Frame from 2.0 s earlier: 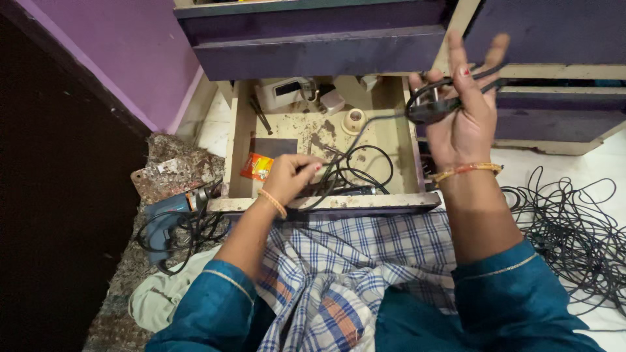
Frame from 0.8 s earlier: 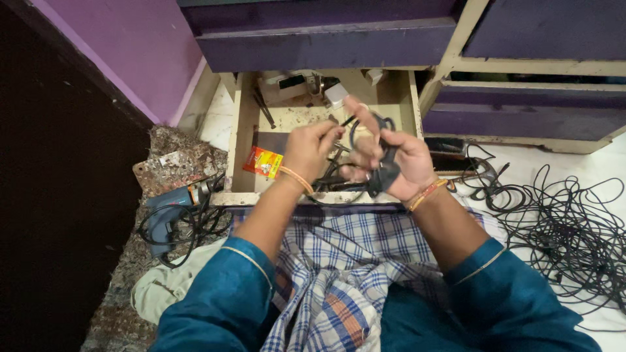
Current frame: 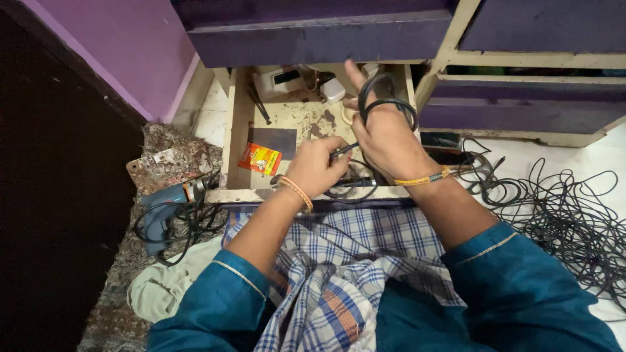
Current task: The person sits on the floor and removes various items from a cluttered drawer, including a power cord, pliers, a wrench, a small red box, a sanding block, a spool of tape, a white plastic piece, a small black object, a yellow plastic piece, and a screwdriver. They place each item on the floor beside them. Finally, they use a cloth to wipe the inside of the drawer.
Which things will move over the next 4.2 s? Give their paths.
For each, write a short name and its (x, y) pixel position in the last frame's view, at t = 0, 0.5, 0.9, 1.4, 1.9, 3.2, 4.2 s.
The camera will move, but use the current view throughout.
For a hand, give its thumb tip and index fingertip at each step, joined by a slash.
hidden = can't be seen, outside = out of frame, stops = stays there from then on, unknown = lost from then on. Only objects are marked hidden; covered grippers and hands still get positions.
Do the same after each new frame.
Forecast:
black power cord with plug: (383, 110) (372, 167) (364, 147) (389, 101) (391, 93) (397, 105) (426, 77)
left hand: (345, 158)/(342, 154) (327, 144)/(321, 137) (335, 136)/(340, 130) (355, 150)/(359, 149) (350, 157)/(346, 155) (348, 145)/(351, 155) (355, 157)/(351, 156)
right hand: (358, 119)/(351, 65) (356, 159)/(339, 179) (369, 136)/(331, 96) (381, 82)/(413, 25) (360, 108)/(359, 48) (425, 66)/(421, 24) (386, 79)/(403, 29)

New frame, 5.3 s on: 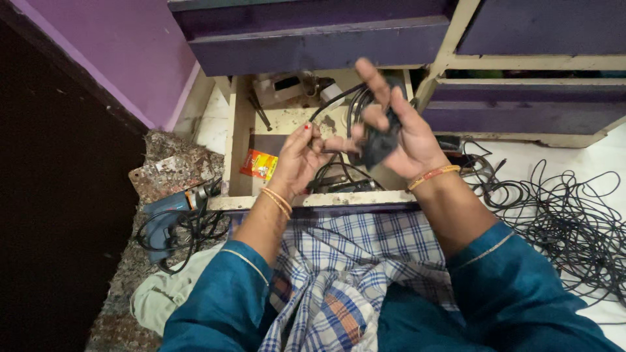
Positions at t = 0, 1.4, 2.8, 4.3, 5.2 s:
black power cord with plug: (375, 127) (409, 138) (395, 119) (394, 131) (421, 150)
left hand: (308, 127)/(316, 132) (334, 148)/(320, 138) (355, 154)/(338, 149) (357, 164)/(368, 150) (403, 175)/(390, 156)
right hand: (402, 91)/(365, 69) (387, 173)/(398, 165) (365, 137)/(362, 121) (421, 105)/(415, 82) (389, 148)/(380, 136)

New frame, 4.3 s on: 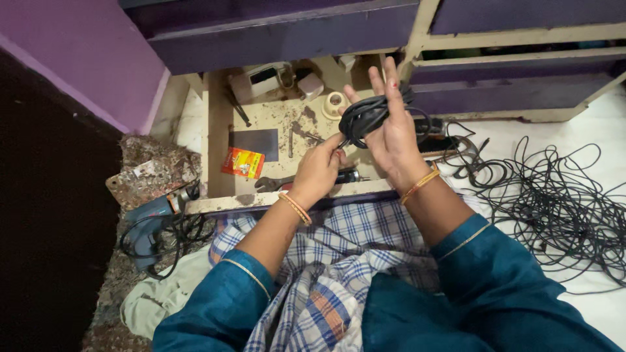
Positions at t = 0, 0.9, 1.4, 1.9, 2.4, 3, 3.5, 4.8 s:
black power cord with plug: (370, 115) (397, 133) (418, 132) (438, 127) (447, 132) (484, 134) (511, 131) (480, 149)
left hand: (336, 153)/(346, 136) (383, 160)/(370, 141) (392, 163)/(385, 145) (426, 163)/(413, 147) (429, 186)/(435, 170) (438, 192)/(460, 159) (429, 190)/(444, 163) (427, 191)/(440, 155)
right hand: (395, 85)/(389, 61) (366, 133)/(358, 121) (388, 141)/(403, 151) (413, 149)/(445, 132) (437, 161)/(458, 145) (467, 160)/(490, 144) (490, 153)/(510, 135) (452, 157)/(454, 163)

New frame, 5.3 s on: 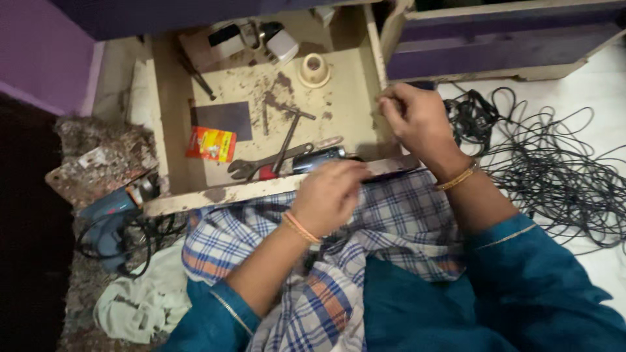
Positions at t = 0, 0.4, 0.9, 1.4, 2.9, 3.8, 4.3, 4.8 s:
glossy black handheld device: (319, 159) (319, 159) (310, 166) (305, 156) (333, 100) (410, 153) (406, 159) (411, 151)
left hand: (355, 188)/(367, 173) (236, 159)/(227, 128) (232, 153)/(222, 120) (259, 108)/(248, 78) (317, 120)/(328, 94) (402, 190)/(393, 127) (400, 188)/(392, 129) (396, 185)/(381, 125)
right hand: (383, 103)/(382, 101) (336, 152)/(334, 145) (333, 180)/(318, 155) (323, 176)/(309, 148) (325, 131)/(332, 91) (421, 163)/(410, 139) (420, 166)/(409, 142) (396, 129)/(392, 107)

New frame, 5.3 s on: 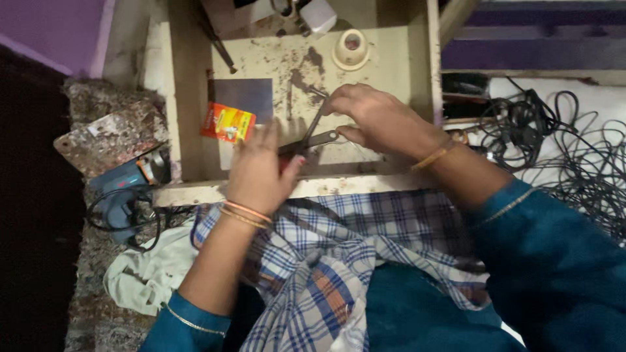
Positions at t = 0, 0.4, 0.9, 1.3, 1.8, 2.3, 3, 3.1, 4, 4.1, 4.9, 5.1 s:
metal T-handle socket wrench: (314, 124) (314, 135) (314, 139) (268, 109) (239, 124) (233, 123) (251, 122) (262, 119) (590, 222) (575, 221) (602, 153) (612, 146)
tangle of thin black wire: (592, 181) (592, 181) (592, 181) (592, 181) (592, 181) (592, 181) (592, 181) (592, 181) (592, 181) (592, 181) outside outside
left hand: (301, 161)/(271, 118) (258, 150)/(236, 116) (248, 141)/(238, 112) (250, 134)/(242, 111) (245, 121)/(259, 134) (236, 118)/(247, 116) (255, 116)/(267, 114) (265, 114)/(277, 112) (535, 231)/(552, 216) (545, 240)/(558, 228) (540, 232)/(561, 208) (533, 231)/(558, 205)
right hand: (340, 133)/(328, 112) (328, 124)/(320, 122) (325, 123)/(325, 122) (288, 123)/(287, 117) (258, 133)/(255, 128) (321, 142)/(323, 134) (285, 144)/(280, 126) (295, 141)/(292, 127) (567, 244)/(556, 246) (552, 243)/(542, 244) (586, 173)/(588, 174) (596, 167)/(596, 167)

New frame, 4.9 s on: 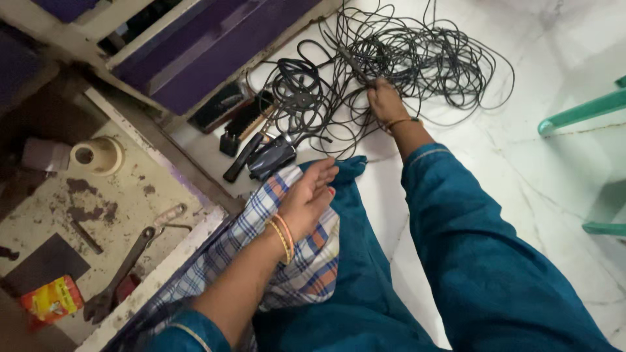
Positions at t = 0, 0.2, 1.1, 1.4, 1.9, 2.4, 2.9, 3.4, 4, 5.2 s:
metal T-handle socket wrench: (360, 72) (359, 64) (394, 151) (393, 152) (365, 180) (306, 241) hidden hidden hidden hidden
adjustable wrench: (119, 277) (119, 277) (119, 277) (119, 277) (119, 277) (119, 277) (135, 275) (148, 269) (130, 268) (353, 137)
left hand: (331, 193)/(332, 160) (328, 194)/(329, 159) (329, 195)/(328, 159) (330, 197)/(329, 161) (306, 205)/(301, 166) (135, 312)/(136, 285) (34, 351)/outside (26, 346)/outside (31, 341)/(9, 319) (268, 234)/(282, 203)
right hand: (371, 90)/(376, 88) (371, 82)/(374, 79) (401, 167)/(407, 166) (399, 170)/(406, 169) (334, 154)/(335, 144) (140, 247)/(132, 236) (154, 255)/(141, 247) (152, 259)/(139, 248) (146, 265)/(137, 254) (367, 162)/(373, 160)

